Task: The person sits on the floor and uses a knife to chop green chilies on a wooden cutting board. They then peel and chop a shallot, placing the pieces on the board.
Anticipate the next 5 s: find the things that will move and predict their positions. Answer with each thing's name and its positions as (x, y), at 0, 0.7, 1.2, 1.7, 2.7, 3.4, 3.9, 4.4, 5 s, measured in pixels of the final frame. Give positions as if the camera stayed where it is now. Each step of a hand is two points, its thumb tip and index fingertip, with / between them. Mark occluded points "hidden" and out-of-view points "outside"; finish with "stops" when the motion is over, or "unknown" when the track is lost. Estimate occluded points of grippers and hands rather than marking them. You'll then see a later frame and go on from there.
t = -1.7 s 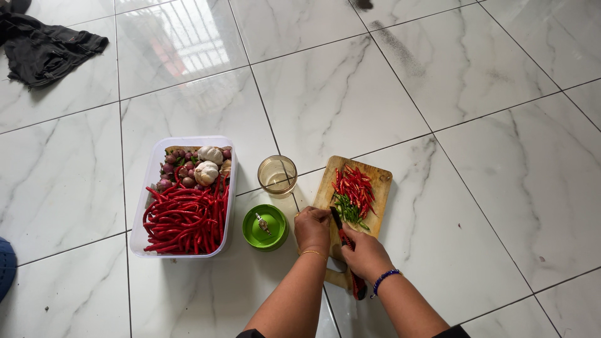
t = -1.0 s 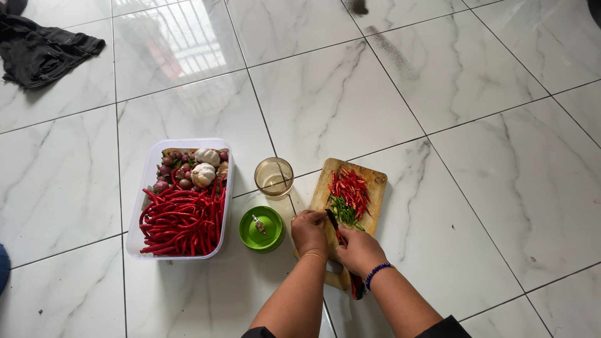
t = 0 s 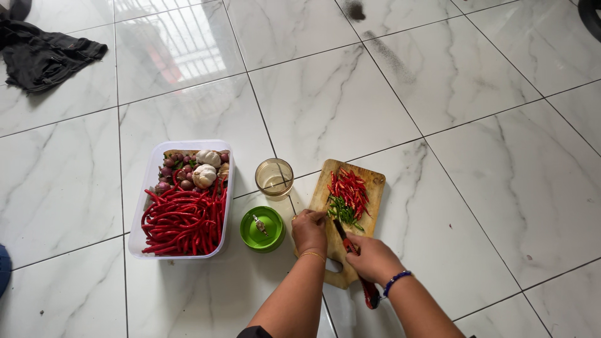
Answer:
knife with red and black handle: (353, 253) (337, 224) (328, 201) (330, 204) (351, 238) (346, 244) stops
small green chili: hidden hidden hidden hidden (207, 128) (324, 200) (326, 204) (329, 213) (328, 214)
left hand: (324, 218)/(325, 212) (211, 145)/(209, 140) (182, 159)/(184, 155) (196, 153)/(191, 155) (209, 124)/(208, 124) (319, 215)/(326, 199) (322, 216)/(323, 209) (329, 218)/(326, 210) (327, 217)/(324, 210)
right hand: (350, 255)/(348, 231) (331, 225)/(328, 202) (324, 205)/(330, 178) (326, 212)/(332, 184) (346, 241)/(350, 216) (344, 247)/(346, 222) (345, 248)/(347, 224) stops

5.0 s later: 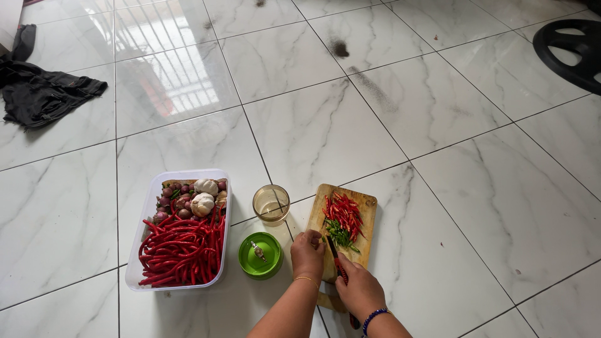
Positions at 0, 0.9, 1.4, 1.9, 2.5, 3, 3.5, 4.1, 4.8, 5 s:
knife with red and black handle: (343, 276) (341, 275) (339, 272) (337, 273) (336, 272) (345, 279) (349, 276) (341, 272) (336, 243) (339, 244)
left hand: (322, 244)/(319, 238) (320, 245)/(321, 237) (321, 245)/(321, 238) (322, 244)/(322, 239) (322, 245)/(322, 240) (322, 244)/(322, 240) (317, 242)/(320, 238) (271, 182)/(269, 174) (166, 191)/(177, 187) (167, 189)/(171, 186)
right hand: (340, 279)/(340, 253) (336, 276)/(337, 250) (336, 273)/(336, 248) (335, 274)/(335, 248) (335, 273)/(335, 248) (343, 282)/(340, 257) (349, 277)/(347, 254) (342, 273)/(337, 254) (334, 249)/(339, 224) (337, 250)/(343, 225)

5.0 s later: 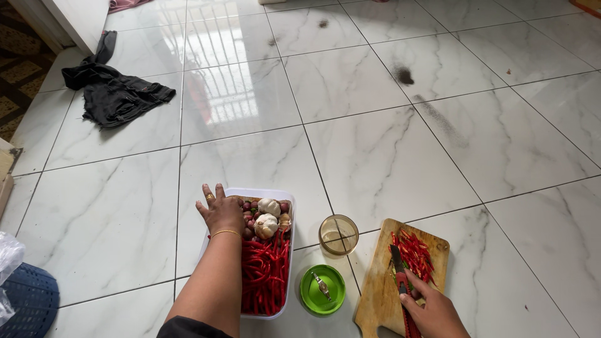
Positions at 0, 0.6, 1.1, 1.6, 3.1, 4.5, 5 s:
knife with red and black handle: (405, 290) (401, 293) (417, 304) (415, 319) (416, 328) (411, 325) (411, 325)
small green chili: hidden hidden (266, 180) (393, 286) (392, 293) stops
left hand: (235, 207)/(237, 203) (233, 212)/(233, 213) (267, 183)/(265, 182) (392, 290)/(394, 283) (394, 299)/(391, 285) stops
right hand: (403, 297)/(408, 270) (402, 302)/(406, 276) (414, 308)/(419, 283) (418, 329)/(416, 299) (415, 336)/(414, 304) (411, 332)/(408, 301) (411, 332)/(407, 302)

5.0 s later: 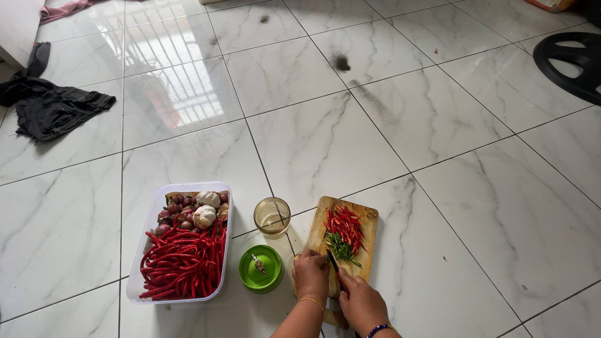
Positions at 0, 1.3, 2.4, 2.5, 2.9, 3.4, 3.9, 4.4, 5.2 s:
small green chili: (327, 260) (326, 259) (328, 261) (326, 262) (318, 264) (319, 267) (329, 257) (321, 252) (322, 244)
left hand: (326, 266)/(328, 257) (326, 260)/(328, 259) (324, 262)/(324, 258) (324, 262)/(324, 257) (312, 257)/(312, 250) (315, 269)/(317, 265) (324, 257)/(324, 257) (319, 257)/(318, 251) (318, 249)/(320, 243)
right hand: (344, 294)/(341, 268) (344, 288)/(342, 266) (359, 303)/(351, 276) (360, 303)/(351, 277) (349, 297)/(345, 269) (348, 294)/(346, 266) (344, 290)/(344, 266) stops

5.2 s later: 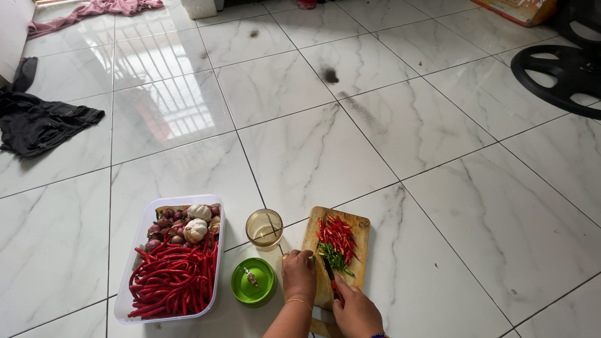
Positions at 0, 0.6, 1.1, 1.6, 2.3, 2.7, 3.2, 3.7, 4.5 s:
knife with red and black handle: (337, 294) (329, 284) (328, 285) (332, 288) (328, 286) (328, 286) (328, 287) (339, 298) (347, 303)
left hand: (310, 261)/(312, 255) (312, 262)/(311, 260) (313, 262)/(313, 260) (313, 262)/(313, 259) (312, 262)/(313, 258) (311, 262)/(313, 259) (310, 263)/(313, 259) (310, 263)/(315, 262) (313, 240)/(316, 236)
right hand: (338, 302)/(338, 273) (328, 290)/(328, 263) (328, 290)/(326, 263) (332, 292)/(331, 264) (329, 295)/(328, 266) (328, 294)/(327, 267) (327, 294)/(326, 267) (342, 307)/(339, 280) (350, 306)/(341, 301)

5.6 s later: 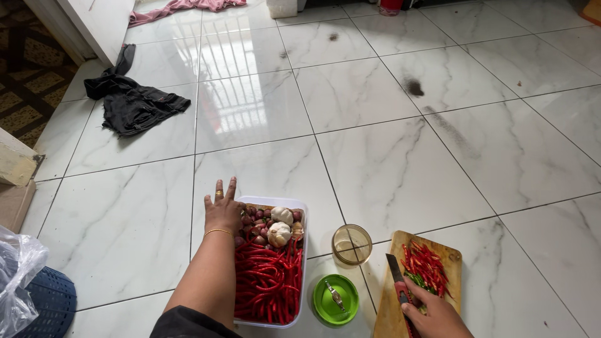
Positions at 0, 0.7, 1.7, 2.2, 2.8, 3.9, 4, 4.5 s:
knife with red and black handle: (405, 298) (445, 306) outside outside outside outside outside outside
small green chili: hidden (248, 193) (405, 296) (400, 299) (407, 308) stops
left hand: (235, 217)/(244, 210) (244, 194)/(247, 192) (403, 299)/(403, 278) (397, 303)/(399, 290) (397, 305)/(398, 300) (399, 311)/(401, 308) stops
right hand: (404, 304)/(404, 276) (444, 316)/(446, 286) outside/(437, 324) outside/(448, 324) outside/(428, 315) outside/(412, 315) outside/(414, 314) outside/(415, 317)

